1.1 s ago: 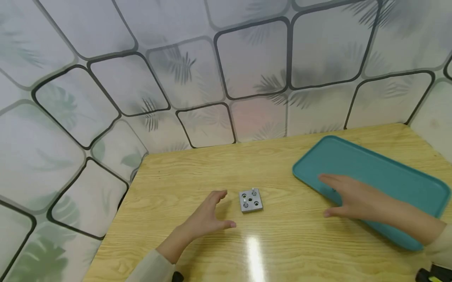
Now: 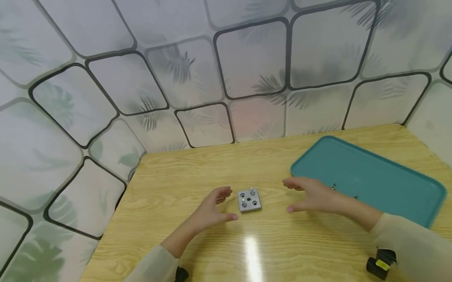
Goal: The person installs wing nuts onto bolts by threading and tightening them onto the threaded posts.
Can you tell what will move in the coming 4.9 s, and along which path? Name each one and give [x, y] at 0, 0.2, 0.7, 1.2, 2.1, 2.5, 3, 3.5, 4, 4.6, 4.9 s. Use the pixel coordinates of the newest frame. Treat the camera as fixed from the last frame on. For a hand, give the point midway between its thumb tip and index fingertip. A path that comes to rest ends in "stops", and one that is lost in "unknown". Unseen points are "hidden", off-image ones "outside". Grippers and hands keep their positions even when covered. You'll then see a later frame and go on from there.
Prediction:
square metal plate with threaded posts: [249, 200] [249, 200] [249, 200] [249, 200] [248, 199] [250, 200] [255, 202] [260, 205] [266, 206] [271, 210] [274, 212]
left hand: [234, 201] [235, 200] [237, 198] [239, 198] [241, 199] [243, 200] [248, 203] [253, 204] [259, 207] [263, 209] [267, 211]
right hand: [284, 195] [280, 196] [267, 196] [260, 195] [254, 196] [256, 198] [262, 200] [266, 202] [272, 204] [277, 207] [280, 209]

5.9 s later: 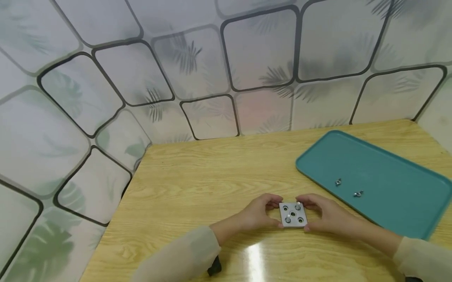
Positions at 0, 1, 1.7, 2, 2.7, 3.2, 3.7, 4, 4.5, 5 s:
square metal plate with threaded posts: [293, 215] [306, 221] [306, 221] [307, 221] [308, 223] [309, 226] [312, 230] [314, 231] [315, 234] [318, 238]
left hand: [283, 211] [296, 219] [297, 219] [297, 219] [298, 220] [298, 221] [295, 210] [296, 201] [311, 195] [335, 188]
right hand: [298, 212] [313, 218] [316, 219] [316, 219] [315, 221] [317, 226] [320, 230] [322, 232] [323, 234] [327, 237]

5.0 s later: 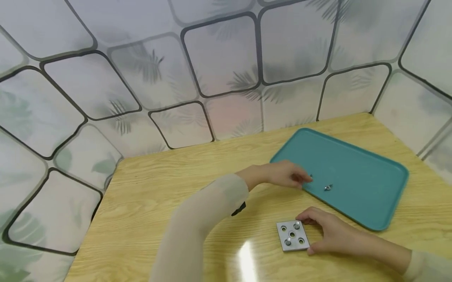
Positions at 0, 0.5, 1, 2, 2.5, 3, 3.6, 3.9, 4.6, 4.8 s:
small metal wing nut: [328, 188] [327, 188] [326, 187] [317, 185] [301, 191] [291, 213] [289, 236] stops
left hand: [306, 185] [334, 187] [329, 193] [321, 189] [306, 194] [295, 215] [291, 238] stops

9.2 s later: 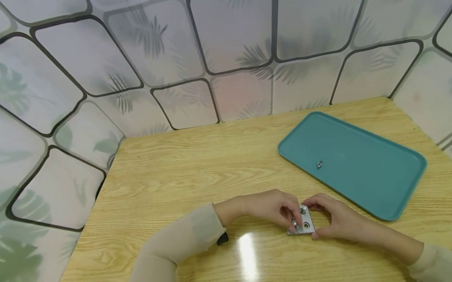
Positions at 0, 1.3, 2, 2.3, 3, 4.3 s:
left hand: [296, 228] [298, 216] [298, 221] [300, 222] [298, 219] [291, 224]

